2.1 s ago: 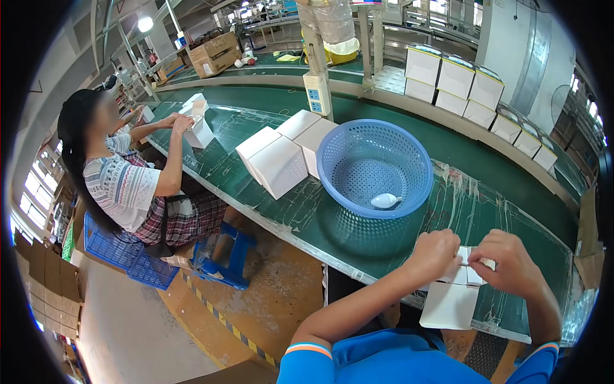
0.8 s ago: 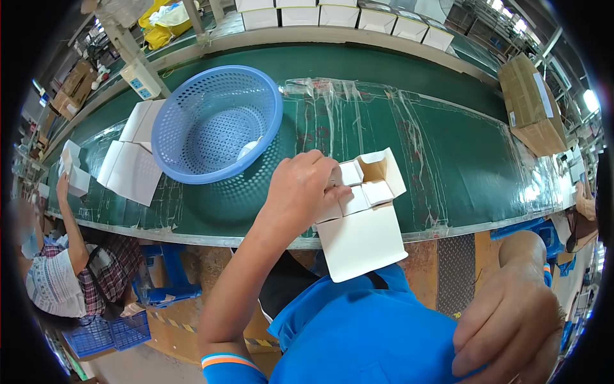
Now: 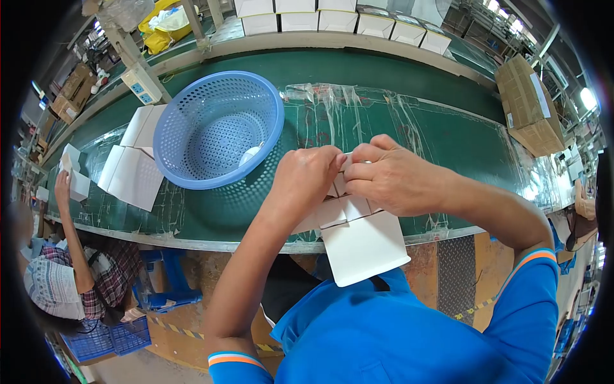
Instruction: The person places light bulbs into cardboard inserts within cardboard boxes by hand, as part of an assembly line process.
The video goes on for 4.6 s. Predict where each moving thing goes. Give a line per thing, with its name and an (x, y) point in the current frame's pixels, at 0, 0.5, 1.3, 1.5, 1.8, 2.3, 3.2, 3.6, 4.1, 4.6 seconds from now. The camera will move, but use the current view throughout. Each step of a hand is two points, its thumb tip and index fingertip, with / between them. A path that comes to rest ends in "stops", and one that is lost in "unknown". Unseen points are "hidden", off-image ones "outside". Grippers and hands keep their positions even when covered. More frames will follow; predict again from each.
left hand: (341, 158)/(336, 159) (325, 192)/(330, 180) (329, 197)/(335, 180) (328, 196)/(338, 182) (327, 194)/(339, 182) (328, 198)/(340, 186) (326, 199)/(337, 188) (330, 199)/(334, 188) stops
right hand: (367, 193)/(362, 194) (360, 188)/(357, 187) (356, 184)/(357, 179) (346, 179)/(347, 177) (346, 181)/(346, 179) (352, 183)/(352, 182) (349, 181)/(354, 178) (353, 179)/(357, 177) (356, 179)/(352, 173) (361, 187)/(354, 179)

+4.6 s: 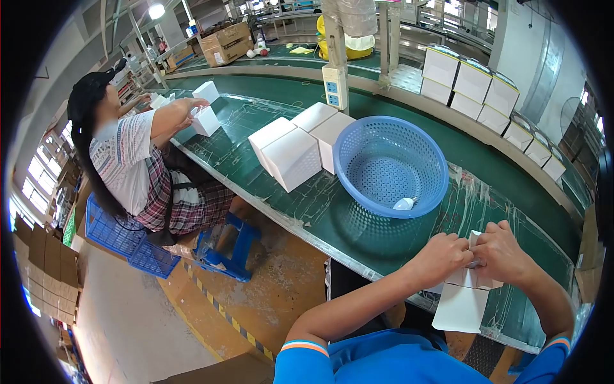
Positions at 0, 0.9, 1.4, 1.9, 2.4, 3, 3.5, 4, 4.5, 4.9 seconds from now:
white candle light bulb: hidden hidden hidden (493, 218) (416, 195) stops
left hand: (459, 263)/(462, 259) (460, 261)/(461, 259) (459, 264)/(461, 262) (457, 265)/(465, 259) (453, 251)/(453, 241) (452, 241)/(447, 239) (449, 260)/(459, 252) (441, 262)/(450, 251) (435, 265)/(447, 250) (431, 290)/(442, 234)
right hand: (478, 267)/(477, 260) (478, 261)/(474, 254) (481, 264)/(475, 255) (511, 213)/(505, 197) (462, 204)/(462, 203) (473, 264)/(474, 262) (470, 262)/(470, 258) (466, 255)/(466, 249) (461, 253)/(462, 253) (458, 255)/(459, 254)

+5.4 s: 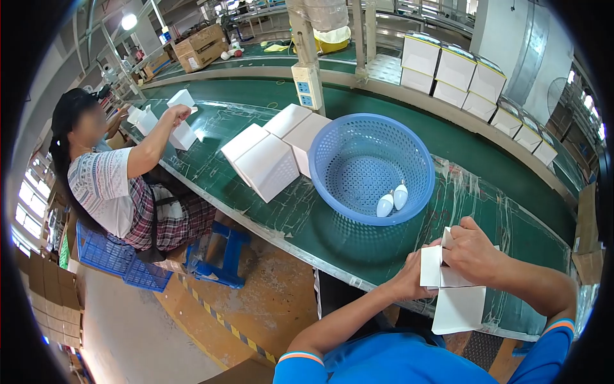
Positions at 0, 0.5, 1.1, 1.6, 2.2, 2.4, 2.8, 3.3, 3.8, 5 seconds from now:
white candle light bulb: hidden (418, 176) (396, 164) stops
left hand: (436, 291)/(444, 248) (429, 292)/(432, 250) (399, 284)/(403, 264) (395, 294)/(398, 269) (394, 288)/(397, 267) (396, 291)/(398, 268) (398, 292)/(400, 268) (404, 290)/(403, 250) (413, 291)/(411, 240) (414, 291)/(415, 245)
right hand: (451, 259)/(452, 258) (442, 190)/(438, 170) (463, 282)/(460, 266) (464, 273)/(459, 268) (460, 275)/(462, 275) stops

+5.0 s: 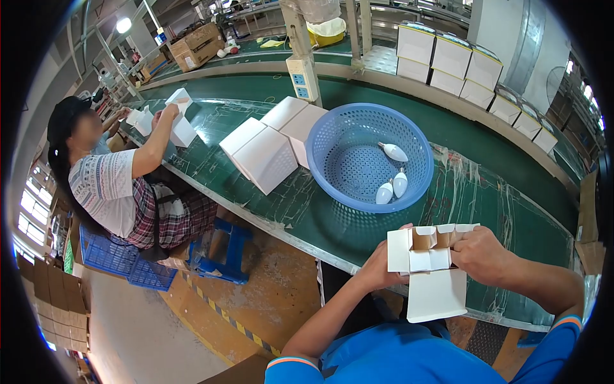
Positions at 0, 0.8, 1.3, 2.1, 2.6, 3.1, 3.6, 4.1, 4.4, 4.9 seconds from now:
left hand: (416, 279)/(416, 232) (407, 282)/(404, 231) (405, 283)/(405, 235) (414, 274)/(414, 231) (412, 280)/(408, 234) (410, 280)/(403, 235) (410, 281)/(409, 237) (408, 282)/(407, 237) (412, 278)/(408, 234) (403, 275)/(405, 235)
right hand: (459, 261)/(462, 261) (426, 203)/(424, 193) (447, 270)/(452, 262) (442, 264)/(445, 257) (449, 279)/(448, 274) (455, 270)/(451, 264) (446, 263)/(443, 262) (440, 265)/(441, 266) stops

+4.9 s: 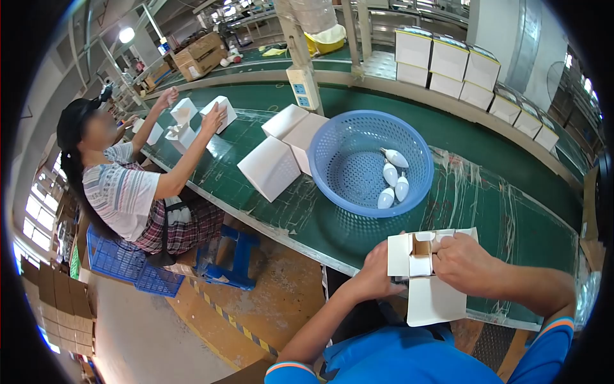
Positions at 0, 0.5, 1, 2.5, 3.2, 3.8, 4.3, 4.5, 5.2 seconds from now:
white candle light bulb: hidden hidden hidden (450, 231) (386, 177) stops
left hand: (405, 278)/(405, 239) (431, 284)/(444, 273) (424, 287)/(437, 272) (422, 289)/(435, 272) (415, 286)/(410, 239) (412, 282)/(416, 242) (406, 272)/(423, 263) (403, 268)/(420, 262) (401, 274)/(410, 259)
right hand: (442, 270)/(445, 266) (439, 270)/(441, 268) (449, 267)/(454, 265) (471, 233)/(469, 220) (428, 271)/(431, 264) (429, 251)/(425, 249) (449, 276)/(449, 276) (439, 288)/(438, 285) (432, 261)/(431, 255)

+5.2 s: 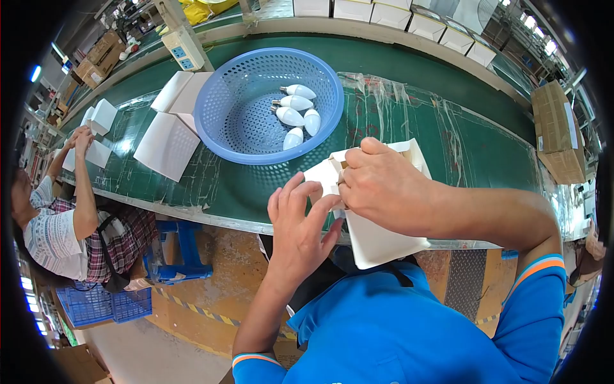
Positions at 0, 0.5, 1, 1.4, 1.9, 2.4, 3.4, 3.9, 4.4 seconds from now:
white candle light bulb: hidden hidden hidden hidden (312, 102) (300, 122) stops
left hand: (330, 222)/(333, 202) (360, 208)/(353, 178) (360, 208)/(354, 186) (362, 209)/(352, 183) (351, 215)/(334, 173) (352, 197)/(338, 161) (315, 43)/(277, 50) (255, 87)/(242, 64) (162, 163)/(133, 149)
right hand: (361, 198)/(358, 191) (364, 193)/(363, 189) (367, 195)/(371, 195) (361, 197)/(365, 199) (334, 96)/(327, 76) (420, 149)/(414, 135) (441, 202)/(437, 194) (497, 214)/(464, 197) unknown

